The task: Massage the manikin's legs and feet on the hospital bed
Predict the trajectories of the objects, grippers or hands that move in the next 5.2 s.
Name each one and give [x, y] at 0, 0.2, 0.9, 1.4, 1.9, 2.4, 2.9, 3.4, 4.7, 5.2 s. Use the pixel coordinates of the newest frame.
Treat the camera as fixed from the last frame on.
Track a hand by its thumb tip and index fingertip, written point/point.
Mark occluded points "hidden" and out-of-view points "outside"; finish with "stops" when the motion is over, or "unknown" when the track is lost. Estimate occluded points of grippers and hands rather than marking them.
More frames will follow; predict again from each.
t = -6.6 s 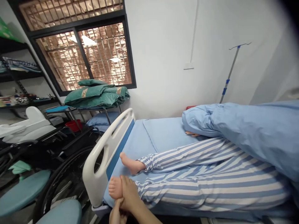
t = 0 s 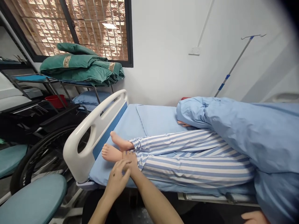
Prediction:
manikin's left foot: hidden [109, 153] [117, 154] [117, 154] [117, 154] [117, 154] [117, 154] [117, 154] [113, 156] [115, 156]
left hand: [129, 167]/[131, 162] [122, 157]/[125, 152] [117, 134]/[116, 134] [120, 135]/[118, 136] [117, 136]/[116, 133] [117, 135]/[114, 136] [118, 134]/[117, 136] [116, 135]/[115, 137] [110, 142]/[109, 143] [116, 142]/[112, 144]

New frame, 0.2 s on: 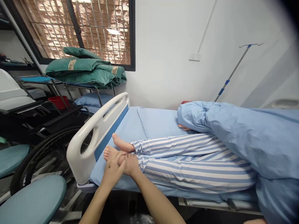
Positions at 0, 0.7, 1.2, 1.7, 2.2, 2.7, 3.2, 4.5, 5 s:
manikin's left foot: [111, 155] [119, 156] [119, 156] [119, 156] [119, 156] [119, 156] [119, 156] [115, 158] [117, 158]
left hand: [124, 159]/[127, 154] [119, 136]/[118, 136] [121, 137]/[120, 138] [119, 138]/[118, 136] [119, 137]/[116, 138] [120, 136]/[119, 138] [118, 137]/[117, 139] [112, 143]/[111, 145] [117, 144]/[114, 146]
right hand: [120, 167]/[124, 158] [123, 152]/[125, 144] [122, 153]/[125, 144] [122, 152]/[125, 144] [122, 152]/[125, 144] [123, 152]/[125, 144] [122, 153]/[125, 144] [121, 169]/[124, 156] [121, 169]/[124, 156]

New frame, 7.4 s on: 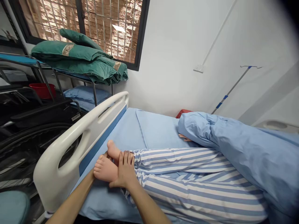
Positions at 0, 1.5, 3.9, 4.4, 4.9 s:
left hand: [102, 160]/[108, 160] [102, 161]/[104, 158] [103, 159]/[109, 164] [94, 170]/[84, 193] [139, 140]/[139, 150]
right hand: [109, 188]/[122, 152] [114, 173]/[123, 153] [122, 166]/[122, 168] [125, 163]/[127, 152] [147, 149]/[147, 154]

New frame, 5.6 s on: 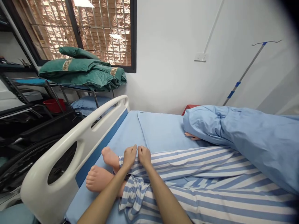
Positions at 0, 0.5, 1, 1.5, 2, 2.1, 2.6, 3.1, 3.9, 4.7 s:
left hand: [137, 145]/[137, 154] [140, 148]/[141, 153] [143, 145]/[143, 153] [146, 144]/[148, 150] [147, 149]/[147, 150] [147, 147]/[147, 150] [151, 143]/[153, 150] [152, 148]/[153, 153] [157, 143]/[158, 149] [165, 139]/[165, 145]
right hand: [141, 147]/[139, 154] [142, 145]/[139, 151] [147, 144]/[146, 152] [151, 142]/[150, 149] [149, 143]/[148, 150] [150, 144]/[148, 151] [154, 143]/[152, 150] [155, 144]/[154, 150] [160, 142]/[159, 148] [168, 143]/[167, 150]

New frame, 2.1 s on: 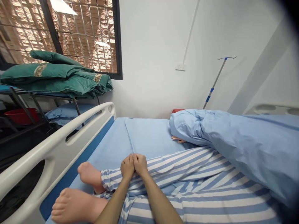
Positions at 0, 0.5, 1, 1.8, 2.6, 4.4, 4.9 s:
left hand: [132, 157]/[134, 159] [136, 151]/[139, 159] [138, 157]/[140, 162] [143, 151]/[144, 157] [151, 146]/[151, 152] [166, 147]/[165, 152] [164, 149]/[163, 154]
right hand: [135, 153]/[134, 161] [140, 151]/[138, 159] [140, 152]/[140, 159] [146, 149]/[145, 156] [154, 150]/[154, 157] unknown

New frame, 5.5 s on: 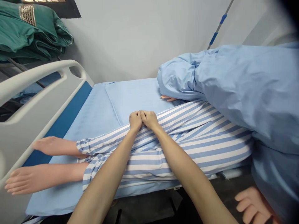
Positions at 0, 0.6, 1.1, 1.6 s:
left hand: [141, 112]/[140, 118] [145, 108]/[146, 113] [147, 114]/[145, 115] [154, 107]/[154, 114]
right hand: [140, 109]/[142, 116] [150, 104]/[150, 112] [138, 102]/[141, 108] [157, 99]/[156, 107]

